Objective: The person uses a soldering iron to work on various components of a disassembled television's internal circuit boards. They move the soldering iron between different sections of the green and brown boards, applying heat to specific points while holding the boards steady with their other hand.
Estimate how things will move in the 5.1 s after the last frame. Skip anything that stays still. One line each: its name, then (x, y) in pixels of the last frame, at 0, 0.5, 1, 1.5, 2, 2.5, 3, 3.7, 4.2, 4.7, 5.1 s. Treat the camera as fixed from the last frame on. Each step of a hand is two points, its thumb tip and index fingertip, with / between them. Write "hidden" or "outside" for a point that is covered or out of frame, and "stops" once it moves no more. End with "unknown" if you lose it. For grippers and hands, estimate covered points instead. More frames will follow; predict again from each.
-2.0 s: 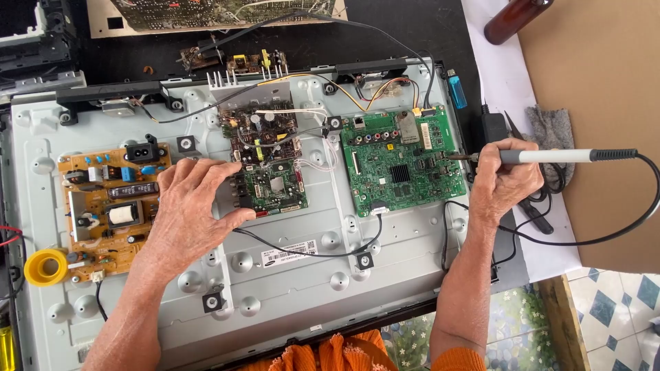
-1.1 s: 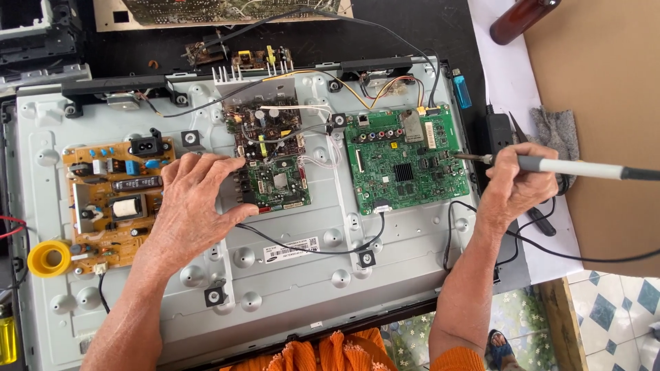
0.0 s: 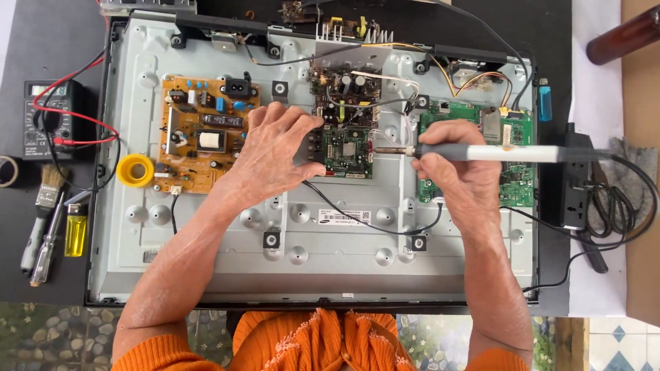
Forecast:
white and grey soldering iron: (483, 153) (418, 130) (415, 117) (419, 112) (413, 110) (376, 131) (377, 147) (360, 152) (341, 124) (334, 98) (324, 92)
left hand: (323, 172)/(320, 125) (325, 174)/(318, 127) (323, 172)/(317, 128) (325, 174)/(317, 121) (334, 163)/(319, 109) (330, 138)/(320, 120) (329, 139)/(321, 120) (319, 128)/(315, 120) (288, 115)/(280, 102) (211, 151)/(208, 130) (221, 144)/(218, 126)
right hand: (423, 153)/(430, 141) (374, 142)/(372, 130) (363, 125)/(366, 116) (368, 118)/(372, 110) (362, 118)/(365, 110) (324, 137)/(341, 122) (336, 124)/(337, 129) (314, 134)/(330, 128) (302, 133)/(302, 109) (297, 107)/(300, 94) (282, 104)/(293, 88)

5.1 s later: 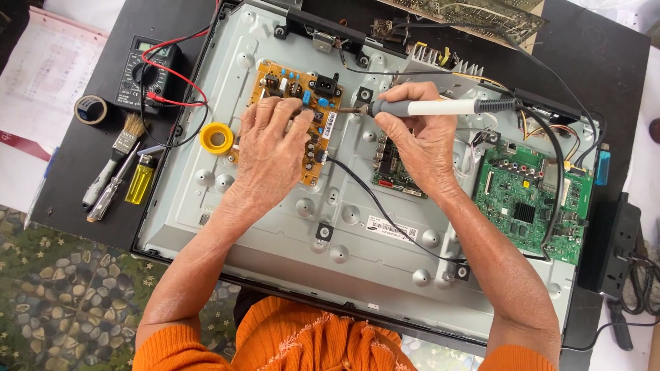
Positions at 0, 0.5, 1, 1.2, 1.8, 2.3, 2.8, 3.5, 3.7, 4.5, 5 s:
white and grey soldering iron: (421, 107) (411, 110) (414, 114) (415, 113) (410, 112) (411, 111) (415, 114) (410, 120) (408, 120) outside outside
left hand: (304, 132)/(309, 116) (317, 115)/(332, 98) (320, 105)/(326, 96) (322, 106)/(326, 98) (322, 105)/(326, 94) (319, 109)/(326, 93) (320, 110)/(325, 94) (320, 112)/(327, 94) (320, 111)/(328, 94) (318, 106)/(337, 87) (318, 108)/(336, 87)
right hand: (378, 109)/(391, 97) (372, 109)/(380, 96) (373, 110)/(382, 100) (375, 110)/(384, 99) (370, 110)/(378, 99) (370, 110)/(379, 99) (370, 115)/(378, 105) (368, 120)/(373, 112) (371, 122)/(374, 114) outside outside

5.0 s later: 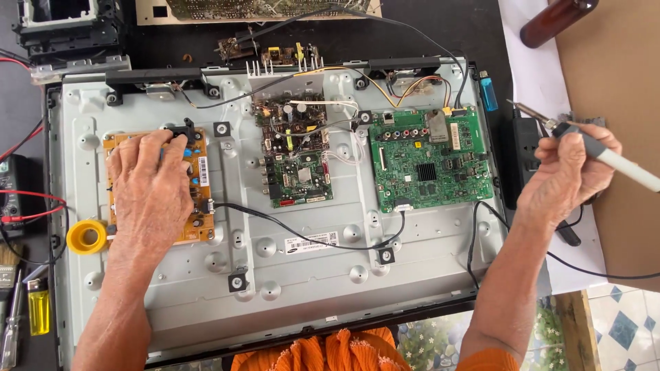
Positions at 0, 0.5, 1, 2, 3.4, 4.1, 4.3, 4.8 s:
white and grey soldering iron: (604, 156) (620, 169) (608, 164) (566, 152) (561, 154) (497, 133) (497, 133) (492, 130)
left hand: (176, 164)/(180, 139) (326, 185)/(338, 164) (380, 203)/(390, 183) (379, 216)/(391, 194) (376, 229)/(390, 196) stops
right hand: (579, 133)/(584, 135) (601, 145)/(593, 144) (560, 143)/(575, 138) (519, 135)/(535, 132) (515, 135)/(528, 132) (454, 117)/(467, 115) stops

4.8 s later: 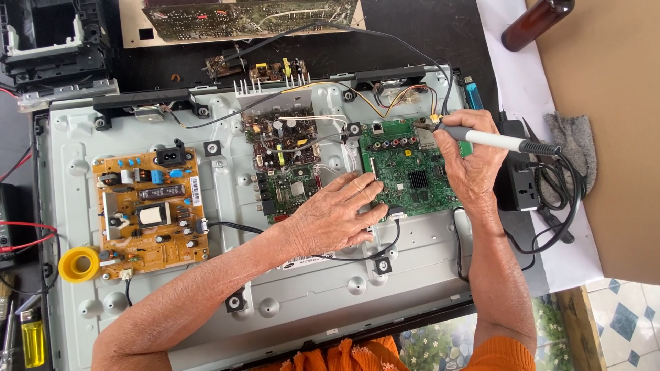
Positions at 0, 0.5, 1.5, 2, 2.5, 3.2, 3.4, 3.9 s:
white and grey soldering iron: (478, 137) (479, 138) (481, 140) (485, 140) (490, 141) (494, 143) (490, 148) (499, 152)
right hand: (437, 126)/(449, 124) (438, 126)/(448, 123) (440, 127)/(450, 126) (445, 128)/(453, 129) (448, 129)/(455, 131) (451, 132)/(458, 134) (447, 134)/(456, 138) (454, 137)/(459, 141)

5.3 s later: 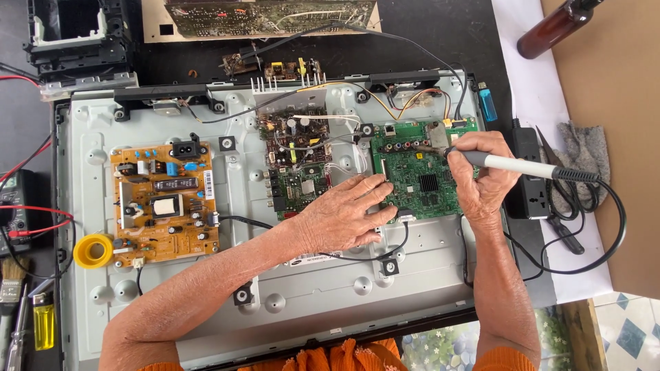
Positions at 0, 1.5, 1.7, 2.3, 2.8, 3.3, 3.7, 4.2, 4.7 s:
white and grey soldering iron: (498, 163) (496, 163) (495, 163) (491, 167) (485, 171) (483, 170) (482, 171) (508, 169) (592, 211)
right hand: (451, 148)/(462, 148) (449, 149)/(459, 150) (448, 150)/(458, 149) (445, 152)/(455, 151) (438, 156)/(449, 153) (438, 156)/(447, 153) (437, 154)/(445, 154) (458, 148)/(469, 153) (555, 193)/(557, 189)

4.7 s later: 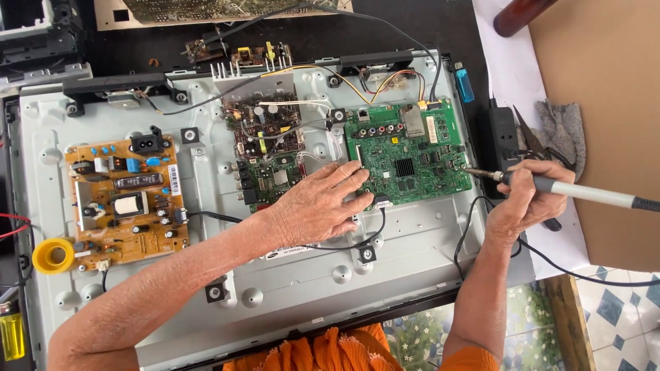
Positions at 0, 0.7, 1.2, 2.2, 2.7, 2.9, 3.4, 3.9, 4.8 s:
white and grey soldering iron: (562, 189) (545, 181) (544, 182) (539, 182) (540, 182) (540, 183) (546, 185) (557, 194) (427, 153)
left hand: (354, 229)/(370, 195) (328, 287)/(338, 231) (322, 295)/(327, 239) (320, 287)/(328, 234) (320, 286)/(327, 235) (319, 286)/(327, 235) (319, 284)/(325, 234) (317, 283)/(323, 233) (313, 276)/(317, 240)
right hand: (526, 172)/(529, 168) (511, 162)/(516, 160) (509, 160)/(513, 160) (505, 163)/(508, 161) (504, 164)/(508, 161) (505, 163)/(508, 160) (513, 165)/(517, 164) (525, 172)/(529, 171) (370, 149)/(379, 138)

